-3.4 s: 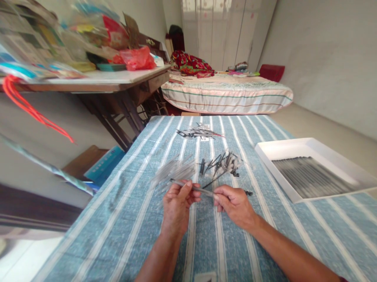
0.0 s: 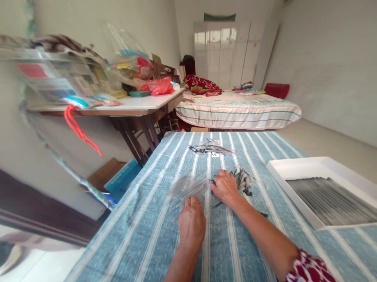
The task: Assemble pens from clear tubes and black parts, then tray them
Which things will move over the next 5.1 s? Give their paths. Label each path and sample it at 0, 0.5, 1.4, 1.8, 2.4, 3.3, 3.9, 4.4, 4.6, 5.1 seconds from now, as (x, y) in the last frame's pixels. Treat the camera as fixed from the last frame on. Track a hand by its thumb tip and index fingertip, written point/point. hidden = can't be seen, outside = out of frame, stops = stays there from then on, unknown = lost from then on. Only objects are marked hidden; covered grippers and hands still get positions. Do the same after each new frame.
clear pen tube: hidden (200, 202) (205, 202) (208, 206) (216, 208) (219, 211) (221, 208) (214, 203) (215, 202) (222, 202)
thin black pen refill: hidden hidden hidden (218, 180) (223, 195) (230, 199) (226, 203) hidden hidden hidden
left hand: (198, 205)/(201, 206) (204, 203)/(205, 200) (209, 203)/(210, 204) (214, 204)/(214, 206) (225, 210)/(222, 220) (227, 212)/(230, 207) (226, 209)/(228, 217) (219, 205)/(222, 201) (218, 203)/(217, 195) (221, 206)/(221, 199)
right hand: (211, 183)/(216, 185) (220, 182)/(223, 185) (224, 177)/(223, 180) (227, 179)/(223, 180) (223, 194)/(221, 195) (237, 191)/(238, 192) (228, 195)/(224, 192) (219, 207)/(211, 206) (221, 203)/(214, 200) (249, 178)/(249, 178)

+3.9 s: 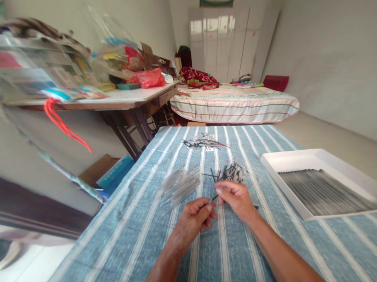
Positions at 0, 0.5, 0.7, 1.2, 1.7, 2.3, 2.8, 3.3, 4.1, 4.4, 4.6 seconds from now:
clear pen tube: (209, 203) (202, 198) (203, 198) (210, 197) (212, 197) (212, 197) (215, 205) (216, 208) stops
left hand: (214, 204)/(216, 212) (207, 200)/(211, 196) (206, 198)/(207, 191) (209, 201)/(210, 194) (210, 203)/(211, 194) (214, 206)/(215, 196) (217, 211)/(218, 207) (219, 213)/(219, 210) (219, 219)/(219, 216) (218, 218)/(216, 212) (217, 218)/(215, 213)
right hand: (217, 191)/(213, 187) (207, 202)/(199, 202) (210, 198)/(203, 196) (241, 172)/(241, 172) (240, 177)/(240, 180) (243, 187)/(243, 185) (220, 201)/(219, 200) (219, 204)/(218, 204) (216, 206)/(221, 214) (217, 205)/(218, 208) (216, 202)/(223, 215)

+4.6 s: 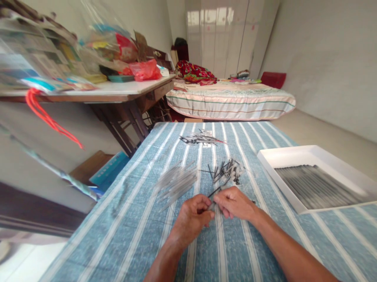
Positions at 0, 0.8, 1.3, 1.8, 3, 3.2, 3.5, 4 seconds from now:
clear pen tube: (213, 205) (213, 206) (212, 201) (215, 203) (191, 191) (186, 191) (185, 193) (188, 193)
left hand: (215, 213)/(212, 208) (214, 213)/(211, 210) (210, 208)/(213, 218) (213, 212)/(208, 220) (198, 190)/(195, 187) (194, 189)/(192, 189) (191, 188)/(188, 190) (190, 189)/(187, 191)
right hand: (213, 197)/(221, 211) (213, 198)/(220, 210) (216, 194)/(224, 205) (214, 191)/(225, 202) (225, 189)/(226, 191) (224, 189)/(223, 191) (218, 193)/(216, 193) (216, 198)/(217, 194)

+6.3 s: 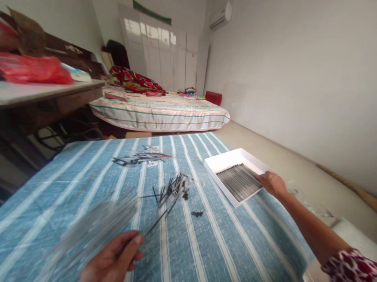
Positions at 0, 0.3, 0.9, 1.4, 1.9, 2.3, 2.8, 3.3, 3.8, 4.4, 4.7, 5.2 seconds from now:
clear pen tube: hidden hidden hidden (131, 242) (132, 244) (135, 247) (139, 246) (117, 233) (132, 240) (149, 244) stops
thin black pen refill: (159, 220) (159, 220) (159, 220) (159, 220) (153, 238) (150, 230) (144, 239) hidden hidden hidden hidden hidden
right hand: (260, 176)/(262, 183) (257, 177)/(257, 180) (172, 210)/(170, 216) (165, 224)/(165, 230) (163, 227)/(165, 232) (163, 216)/(163, 221) (151, 233)/(152, 236) (186, 194)/(183, 195) (193, 216)/(191, 220) (157, 239)/(155, 239) (155, 242)/(154, 245) (157, 242)/(154, 245)

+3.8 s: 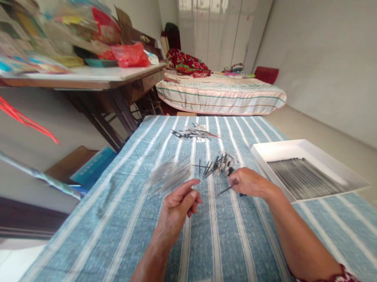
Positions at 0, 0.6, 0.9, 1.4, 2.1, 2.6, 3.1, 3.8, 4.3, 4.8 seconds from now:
clear pen tube: (191, 188) (204, 195) (204, 199) (203, 198) (202, 199) (200, 199) (201, 199) (200, 197) (200, 191) (187, 193)
left hand: (197, 194)/(200, 183) (207, 202)/(210, 196) (208, 203)/(211, 201) (208, 203)/(210, 204) (206, 203)/(209, 206) (206, 204)/(209, 205) (206, 204)/(209, 204) (206, 203)/(208, 202) (204, 199)/(200, 203) (193, 186)/(189, 189)
right hand: (236, 188)/(235, 192) (212, 194)/(209, 194) (210, 196)/(208, 198) (209, 197)/(207, 198) (206, 196)/(211, 200) (203, 194)/(213, 202) (204, 193)/(213, 201) (203, 190)/(212, 199) (222, 171)/(229, 180) unknown

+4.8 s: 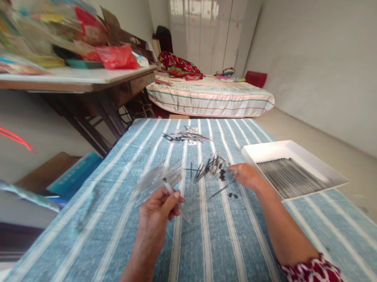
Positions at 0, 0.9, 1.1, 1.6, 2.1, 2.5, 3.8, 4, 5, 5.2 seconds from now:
clear pen tube: (176, 201) (172, 199) (172, 198) (170, 199) (170, 200) (175, 191) (304, 170) (296, 170) hidden hidden
thin black pen refill: (220, 190) (220, 190) (220, 190) (220, 190) (220, 190) (220, 190) (220, 190) (220, 190) (211, 190) (208, 185)
left hand: (182, 193)/(179, 196) (168, 192)/(168, 193) (167, 192)/(166, 193) (168, 192)/(169, 195) (168, 193)/(167, 197) (181, 191)/(180, 191) (169, 189)/(168, 189) (163, 193)/(166, 189) (183, 197)/(184, 195) (189, 200)/(190, 193)

